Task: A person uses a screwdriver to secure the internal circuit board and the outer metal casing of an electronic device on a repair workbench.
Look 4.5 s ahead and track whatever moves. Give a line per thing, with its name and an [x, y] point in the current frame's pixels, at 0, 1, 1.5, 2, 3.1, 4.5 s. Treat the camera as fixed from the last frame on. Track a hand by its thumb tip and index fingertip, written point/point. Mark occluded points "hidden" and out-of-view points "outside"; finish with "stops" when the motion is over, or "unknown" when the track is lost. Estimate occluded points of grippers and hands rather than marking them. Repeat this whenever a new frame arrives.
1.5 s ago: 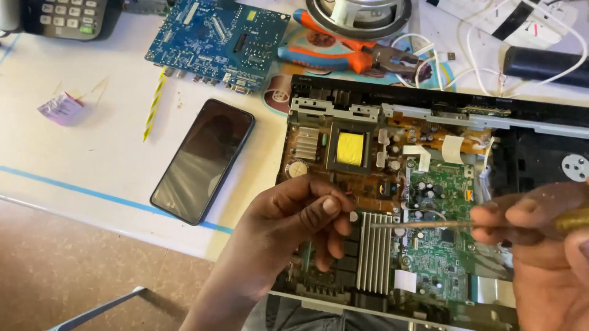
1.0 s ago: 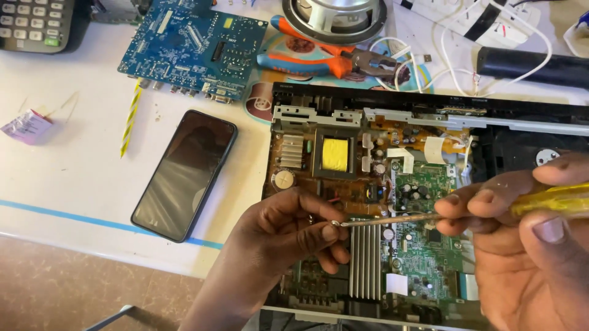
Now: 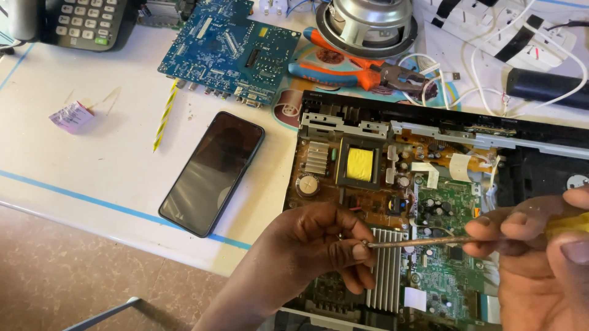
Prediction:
yellow-handled screwdriver: [511, 233] [565, 238] outside [586, 242] stops
left hand: [366, 249]/[366, 245] [358, 230]/[363, 224] [397, 215]/[412, 218] [397, 207]/[412, 223] [401, 216]/[401, 233] [410, 230]/[416, 233]
right hand: [564, 237]/[568, 193] outside outside outside outside outside

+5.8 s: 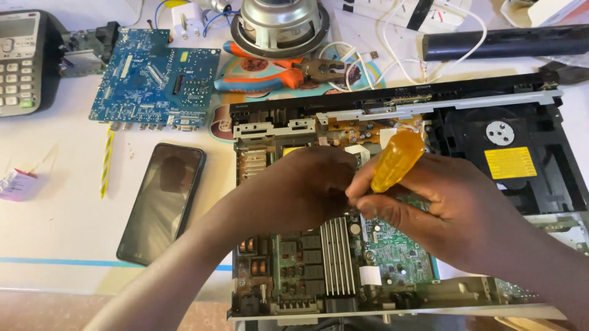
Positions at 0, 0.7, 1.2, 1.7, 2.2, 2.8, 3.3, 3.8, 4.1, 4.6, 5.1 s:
yellow-handled screwdriver: [379, 184] [393, 177] [392, 190] [392, 202] [456, 248] [507, 243] [468, 215] [436, 199] [413, 187] [398, 197] [296, 225]
small silver screw: hidden hidden [331, 213] [296, 199] [355, 217] [386, 229] [328, 221] hidden hidden hidden hidden
left hand: [349, 201]/[352, 203] [367, 213]/[364, 210] [350, 206]/[361, 208] [307, 180]/[331, 191] [237, 228]/[252, 255] [220, 244]/[239, 242] [213, 220]/[219, 199] [238, 218]/[256, 216] [245, 230]/[259, 222] [249, 240]/[257, 229] [252, 239]/[263, 222]
right hand: [365, 207]/[356, 199] [502, 207]/[470, 126] unknown

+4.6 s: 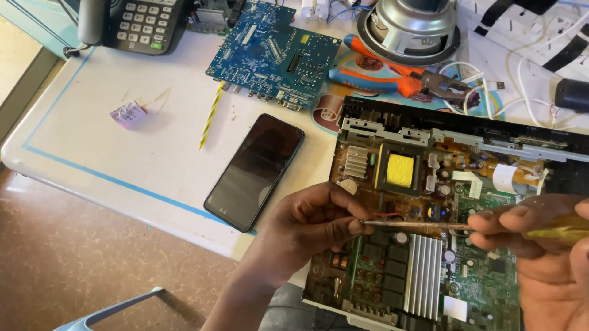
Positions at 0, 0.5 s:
yellow-handled screwdriver: [506, 231] [436, 226]
right hand: [581, 235]/[577, 191] [485, 227]/[479, 178]

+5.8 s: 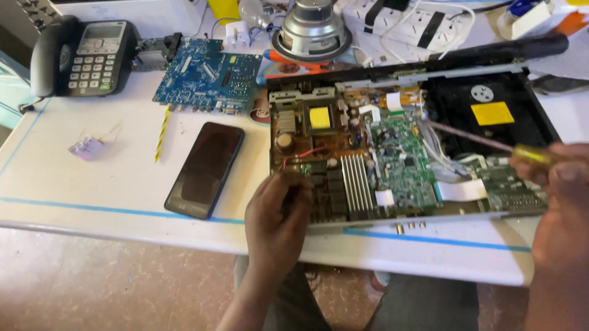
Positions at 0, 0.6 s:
yellow-handled screwdriver: [511, 150] outside
left hand: [304, 196]/[310, 192] [338, 312]/[346, 313]
right hand: [563, 169]/[560, 155] outside

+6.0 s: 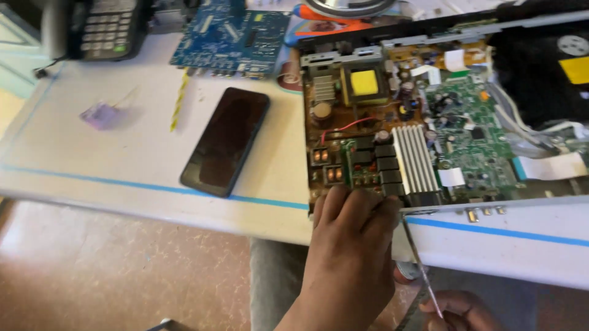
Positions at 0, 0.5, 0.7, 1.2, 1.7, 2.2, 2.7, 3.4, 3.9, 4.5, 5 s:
yellow-handled screwdriver: hidden hidden [437, 323] [435, 311] [441, 322] outside [445, 326] [448, 323] [451, 318] [450, 317] [439, 308]
open DVD player chassis with circuit boards: [479, 115] [485, 124] [489, 125] [486, 126] [485, 123] [485, 123] [486, 127] [486, 130] [496, 131] [497, 126] [492, 128]
small silver screw: hidden hidden [407, 233] [415, 226] [413, 222] [412, 218] [409, 223] [413, 228] [421, 231] [419, 226] [415, 229]
left hand: [392, 231]/[398, 205] [410, 232]/[409, 211] [409, 234]/[409, 211] [411, 235]/[410, 211] [419, 245]/[432, 239] [392, 241]/[418, 215] [400, 241]/[407, 217] [402, 251]/[409, 219] [405, 250]/[408, 219] [406, 240]/[413, 211] [402, 246]/[408, 213]

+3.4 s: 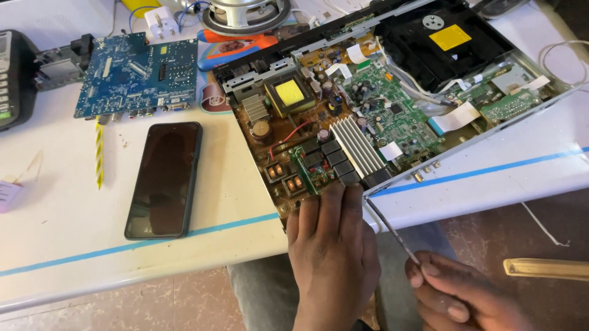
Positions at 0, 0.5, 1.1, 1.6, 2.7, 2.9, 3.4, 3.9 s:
yellow-handled screwdriver: [419, 265] [419, 259] [419, 259] [409, 256] [453, 169] [459, 140] [446, 152] [451, 149]
left hand: [363, 216]/[359, 186] [365, 215]/[358, 187] [363, 206]/[360, 179] [362, 212]/[357, 183] [354, 208]/[346, 182] [302, 172]/[328, 144] outside outside
right hand: [419, 272]/[407, 281] [424, 265]/[407, 273] [420, 267]/[408, 270] [415, 255]/[391, 257] [455, 167]/[432, 160] [460, 140]/[436, 137] [450, 166]/[432, 148] [452, 164]/[435, 141]

